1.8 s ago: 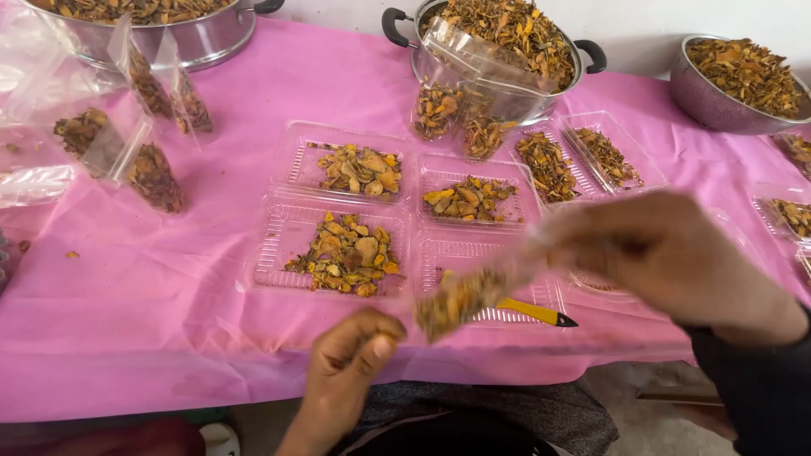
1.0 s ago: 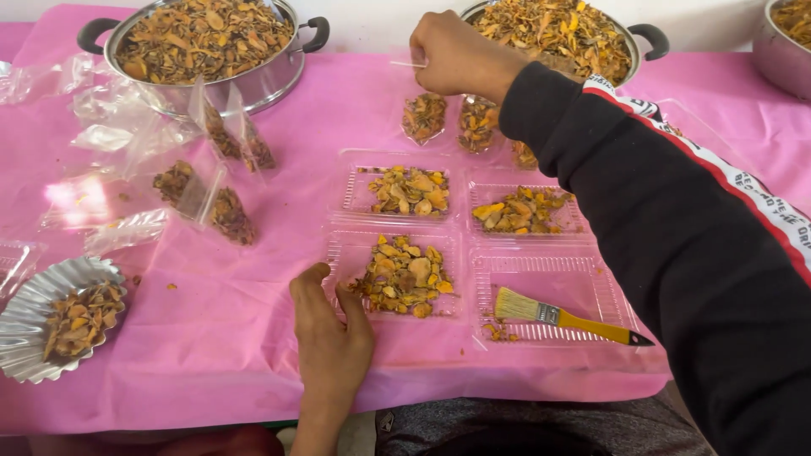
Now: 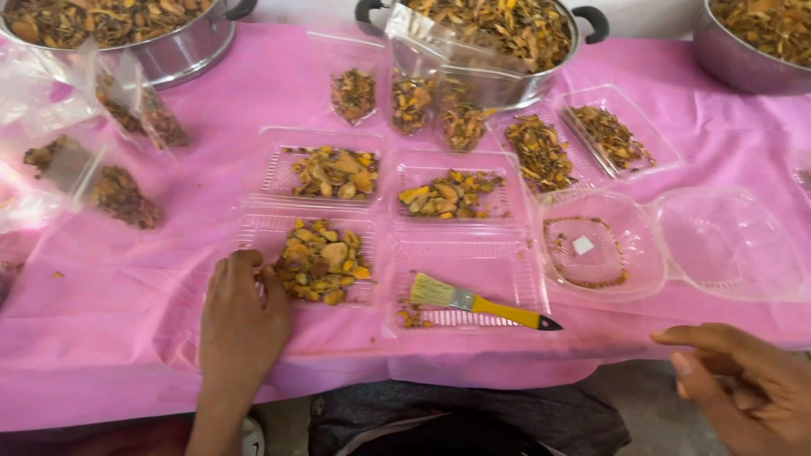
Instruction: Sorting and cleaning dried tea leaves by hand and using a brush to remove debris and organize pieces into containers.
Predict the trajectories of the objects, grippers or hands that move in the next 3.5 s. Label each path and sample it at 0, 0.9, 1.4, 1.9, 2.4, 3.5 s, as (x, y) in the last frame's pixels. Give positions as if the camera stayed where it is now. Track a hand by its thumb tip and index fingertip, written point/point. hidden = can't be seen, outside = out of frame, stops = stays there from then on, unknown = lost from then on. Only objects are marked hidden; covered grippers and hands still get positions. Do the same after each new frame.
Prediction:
left hand: (268, 274)/(264, 266) (266, 278)/(264, 263) (268, 278)/(271, 269) (311, 279)/(314, 263) (339, 262)/(332, 261) (420, 356)/(422, 342)
right hand: (682, 356)/(664, 334) (664, 332)/(659, 328) (661, 333)/(654, 324) (656, 332)/(656, 323) (645, 353)/(636, 349) (595, 302)/(587, 283)

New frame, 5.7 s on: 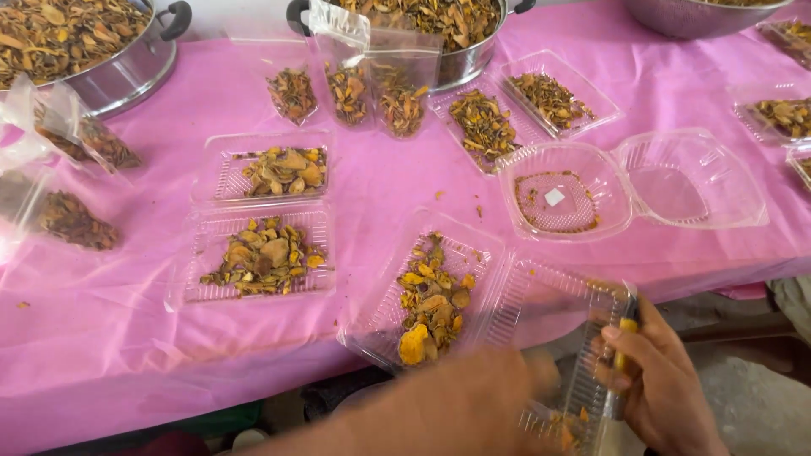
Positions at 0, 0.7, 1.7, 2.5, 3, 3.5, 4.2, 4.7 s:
clear rectangular clamshell container: (488, 323) (478, 335) (485, 324) (419, 224) (426, 208) (415, 206) stops
yellow-handled brush: (621, 355) (635, 314) (599, 227) (614, 288) (517, 323) (518, 320) (541, 310) (580, 303)
large yellow-orange dried slice: (413, 345) (413, 345) (413, 345) (413, 345) (413, 345) (413, 345) (413, 345) (431, 221)
left hand: (547, 452)/(571, 423) (504, 251)/(467, 239) (456, 242)/(444, 255) (354, 213)/(354, 223) (366, 202)/(339, 227) (357, 203)/(316, 176) (453, 231)/(428, 246) (429, 222)/(420, 232)
right hand: (603, 335)/(596, 285) (608, 290)/(599, 257) (562, 228)/(534, 199) (561, 297)/(536, 251) (480, 323)/(476, 302) (481, 316)/(480, 300) (483, 304)/(498, 259) (667, 286)/(602, 258)

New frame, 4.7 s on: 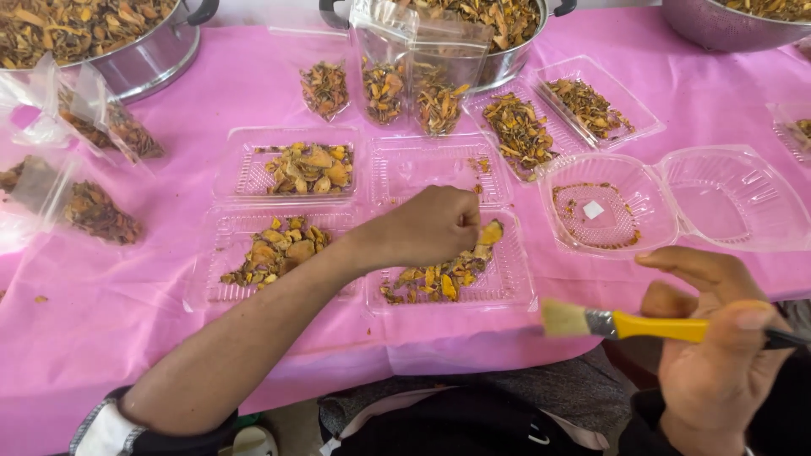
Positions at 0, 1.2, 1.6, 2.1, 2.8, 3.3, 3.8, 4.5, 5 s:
yellow-handled brush: (646, 327) (558, 261) (504, 285) (531, 266) (529, 208) (520, 187) (546, 261) (581, 265) (587, 273)
large yellow-orange dried slice: (489, 233) (468, 219) (468, 207) (462, 209) (460, 219) (462, 198) (457, 200) (463, 217) (464, 213)
left hand: (472, 231)/(464, 241) (460, 209)/(435, 230) (452, 201)/(437, 220) (456, 199)/(442, 222) (455, 204)/(454, 221) (454, 207)/(461, 221) (457, 213)/(433, 225) (463, 222)/(433, 239) (460, 215)/(425, 232)
right hand: (759, 317)/(660, 278) (598, 280)/(561, 256) (535, 291)/(498, 282) (566, 278)/(530, 262) (473, 248)/(477, 214) (503, 191)/(484, 199) (573, 265)/(536, 253) (617, 272)/(577, 258) (630, 305)/(605, 263)

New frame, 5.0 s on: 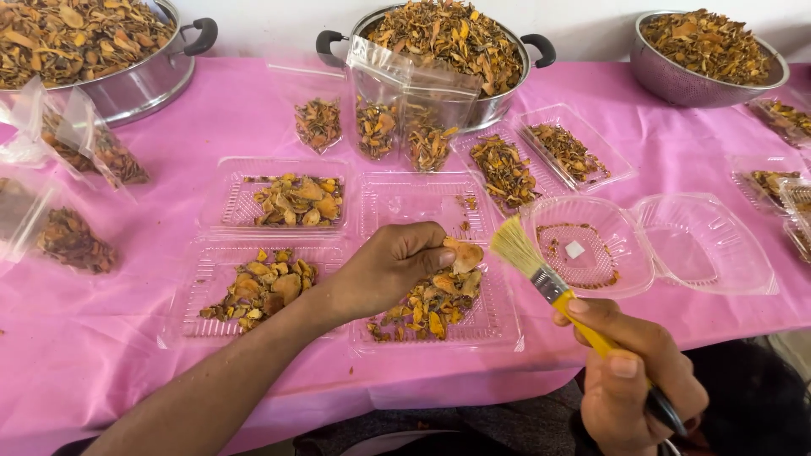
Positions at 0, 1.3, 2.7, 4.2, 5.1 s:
yellow-handled brush: (580, 317) (528, 326) (550, 311) (494, 239) (564, 295)
large yellow-orange dried slice: (464, 256) (456, 242) (458, 251) (455, 232) (460, 239)
left hand: (454, 253)/(420, 269) (451, 248)/(431, 265) (451, 246)/(420, 265) (449, 236)/(447, 262) (447, 245)/(428, 259)
right hand: (623, 350)/(596, 306) (579, 345)/(529, 324) (592, 347)/(555, 306) (467, 248)/(466, 241) (581, 307)/(571, 270)

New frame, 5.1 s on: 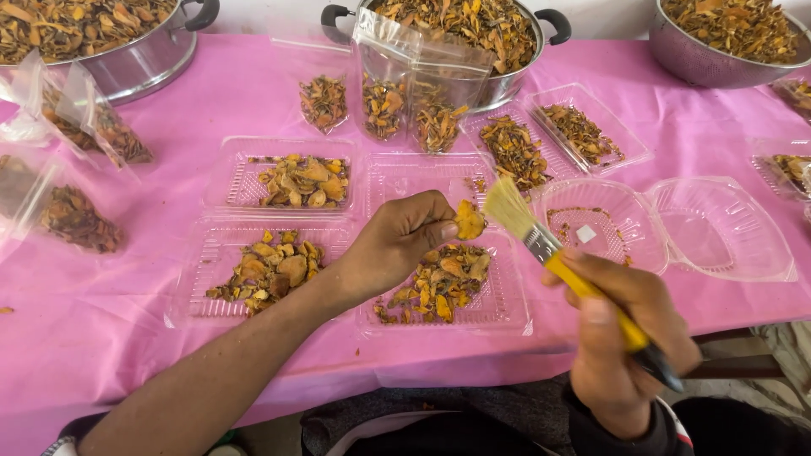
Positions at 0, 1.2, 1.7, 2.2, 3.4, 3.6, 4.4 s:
yellow-handled brush: (577, 279) (565, 302) (532, 291) (528, 308) (589, 253) (553, 310) (575, 243)
right hand: (595, 291)/(585, 253) (579, 302)/(561, 281) (546, 306)/(522, 288) (545, 328)/(539, 344) (608, 277)/(608, 247) (575, 305)/(545, 294) (568, 273)/(550, 253)

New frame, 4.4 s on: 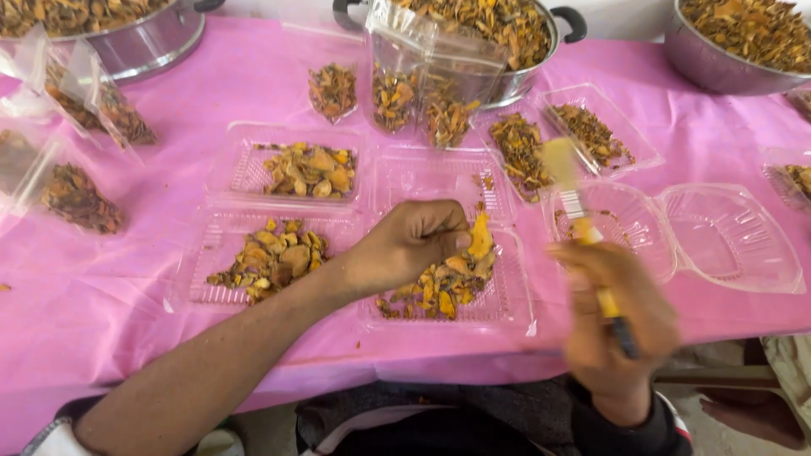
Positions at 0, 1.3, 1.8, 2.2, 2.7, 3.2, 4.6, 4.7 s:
yellow-handled brush: (588, 247) (549, 301) (559, 297) (563, 290) (552, 326) (569, 291) (702, 183) (682, 192)
large yellow-orange dried slice: (480, 236) (479, 227) (466, 221) (470, 224) (472, 227) (471, 234) (643, 180) (629, 196)
left hand: (473, 238)/(434, 249) (470, 238)/(453, 250) (468, 232)/(447, 246) (470, 232)/(447, 248) (468, 235)/(435, 248) (470, 244)/(436, 253) (461, 271)/(462, 271) (455, 282)/(454, 264)
right hand: (580, 278)/(561, 256) (542, 303)/(527, 287) (562, 304)/(553, 283) (568, 301)/(564, 283) (576, 363)/(559, 327) (560, 293)/(543, 279) (656, 177)/(665, 171) (642, 189)/(644, 184)

